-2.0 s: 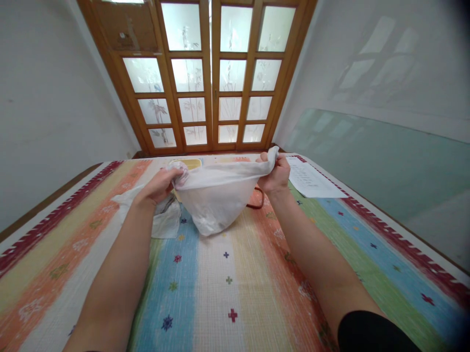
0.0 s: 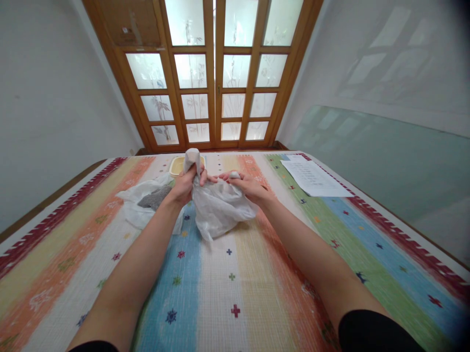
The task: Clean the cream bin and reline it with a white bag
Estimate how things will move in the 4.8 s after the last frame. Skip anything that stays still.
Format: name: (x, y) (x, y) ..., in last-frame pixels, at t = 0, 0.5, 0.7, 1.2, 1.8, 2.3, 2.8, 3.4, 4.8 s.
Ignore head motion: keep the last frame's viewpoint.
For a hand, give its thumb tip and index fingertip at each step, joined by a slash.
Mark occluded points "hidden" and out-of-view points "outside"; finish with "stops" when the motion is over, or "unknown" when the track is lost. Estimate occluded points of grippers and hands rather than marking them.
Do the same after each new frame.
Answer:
white plastic bag: (219, 206) (222, 214) (223, 214) (225, 213) (221, 213) (218, 210) (218, 210) (220, 214) (216, 221)
left hand: (203, 160)/(201, 172) (224, 189)/(225, 179) (231, 200)/(233, 183) (228, 183)/(228, 189) (226, 181)/(222, 190) (220, 175)/(213, 190) (217, 172)/(226, 172) (217, 170)/(225, 172) (233, 195)/(237, 197)
right hand: (227, 180)/(226, 181) (228, 171)/(225, 177) (227, 173)/(218, 181) (226, 176)/(217, 174) (229, 172)/(234, 180) (230, 166)/(230, 172) (237, 163)/(236, 172) (223, 185)/(229, 184) (229, 176)/(229, 180)

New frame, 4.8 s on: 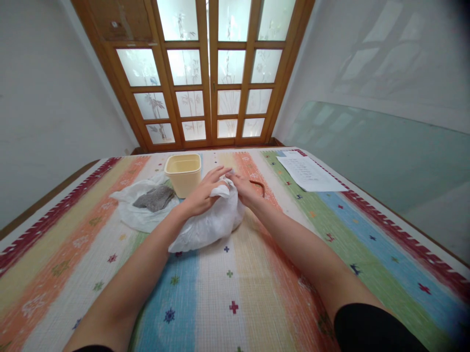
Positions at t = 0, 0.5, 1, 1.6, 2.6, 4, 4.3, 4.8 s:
white plastic bag: (212, 219) (214, 205) (218, 203) (220, 201) (219, 206) (262, 161) (259, 159) (273, 164)
left hand: (228, 192)/(233, 194) (214, 182)/(212, 193) (208, 191)/(208, 197) (210, 188)/(211, 186) (211, 191)/(214, 185) (180, 176)/(173, 169) (181, 177)/(171, 168) (183, 179)/(172, 167)
right hand: (225, 173)/(224, 178) (239, 167)/(241, 176) unknown

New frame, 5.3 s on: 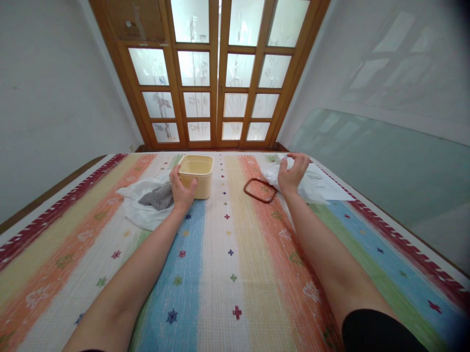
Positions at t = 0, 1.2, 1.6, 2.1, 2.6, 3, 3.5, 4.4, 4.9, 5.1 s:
white plastic bag: (146, 204) (174, 196) (181, 201) (184, 219) (180, 213) (153, 199) stops
gray cloth: (157, 198) (165, 177) (162, 183) (176, 198) (153, 180) (173, 215) (169, 215) (166, 228) (167, 194) (191, 199)
brown bin rim ring: (261, 190) (261, 190) (261, 190) (261, 190) (261, 190) (261, 190) (248, 176) (171, 199) (172, 191) (173, 187)
left hand: (194, 180)/(180, 165) (164, 175)/(161, 174) (163, 177)/(166, 182) (178, 187)/(177, 193) (160, 163)/(168, 168) (188, 202)/(187, 205) (177, 196)/(176, 194) (168, 222)/(172, 220) (163, 173)/(169, 181) (182, 176)/(191, 185)
right hand: (286, 161)/(287, 157) (225, 192)/(223, 194) (210, 211)/(206, 208) (192, 217)/(191, 217) (196, 215)/(197, 212) (238, 197)/(237, 197) (248, 189)/(248, 190) (180, 211)/(180, 213) (195, 204)/(189, 197) (198, 208)/(197, 190)

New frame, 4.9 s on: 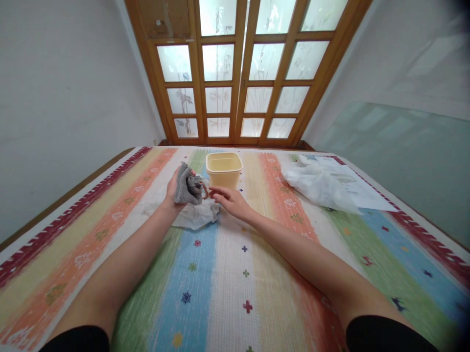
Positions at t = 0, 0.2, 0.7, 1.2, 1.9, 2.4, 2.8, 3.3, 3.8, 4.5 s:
cream plastic bin: (224, 170) (224, 170) (220, 174) (224, 174) (231, 178) (237, 189) (237, 188) (233, 182) (240, 191) (236, 185)
gray cloth: (188, 186) (209, 192) (251, 173) (263, 164) (238, 186) stops
left hand: (185, 165)/(190, 174) (202, 169)/(210, 179) (217, 184)/(206, 173) (223, 187)/(214, 164) (226, 198)/(219, 166) (230, 205)/(234, 180) (230, 204)/(231, 177) (227, 199)/(221, 169) (230, 206)/(229, 176) (230, 202)/(225, 171)
right hand: (213, 197)/(207, 190) (216, 201)/(216, 185) (260, 165)/(258, 166) (272, 158)/(271, 159) (244, 193)/(235, 191) (228, 205)/(226, 205) unknown

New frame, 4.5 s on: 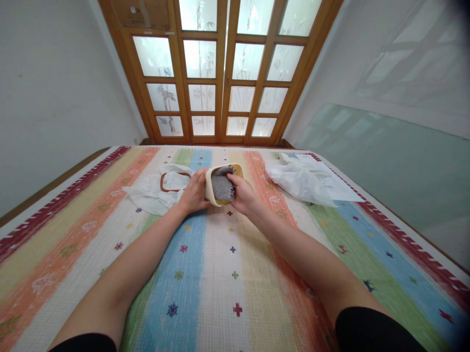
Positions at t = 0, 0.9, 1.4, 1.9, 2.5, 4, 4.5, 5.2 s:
cream plastic bin: (222, 185) (217, 176) (226, 191) (227, 192) (223, 185) (219, 180) (223, 186) (226, 189)
left hand: (217, 203)/(211, 171) (209, 196)/(206, 163) (218, 205)/(226, 175) (218, 206)/(223, 177) (215, 202)/(210, 171) (217, 198)/(205, 167) (218, 202)/(212, 171) (222, 206)/(216, 174)
right hand: (226, 174)/(223, 175) (228, 188)/(222, 190) (218, 192)/(214, 188) unknown

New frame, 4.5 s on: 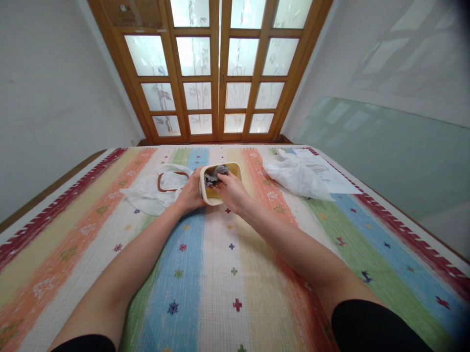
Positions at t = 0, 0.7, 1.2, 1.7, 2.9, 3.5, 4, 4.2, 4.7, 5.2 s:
cream plastic bin: (220, 184) (223, 187) (223, 186) (231, 194) (229, 193) (222, 186) (230, 193) stops
gray cloth: (216, 176) (218, 180) (213, 181) hidden (220, 187) (214, 184) (219, 187) (218, 192) (218, 191) (221, 185)
left hand: (215, 200)/(208, 169) (219, 204)/(212, 172) (218, 203)/(211, 171) (221, 208)/(221, 179) (219, 208)/(217, 177) (217, 202)/(211, 171) (219, 205)/(219, 177) (219, 205)/(217, 176) (219, 208)/(216, 176) (216, 203)/(216, 176)
right hand: (217, 174)/(218, 169) (219, 174)/(220, 171) (211, 178)/(209, 172) (214, 175)/(214, 178) (213, 177)/(213, 179) (210, 180)/(207, 176) (208, 193)/(208, 190) (210, 196)/(211, 194) (221, 204)/(223, 208) (213, 198)/(212, 193)

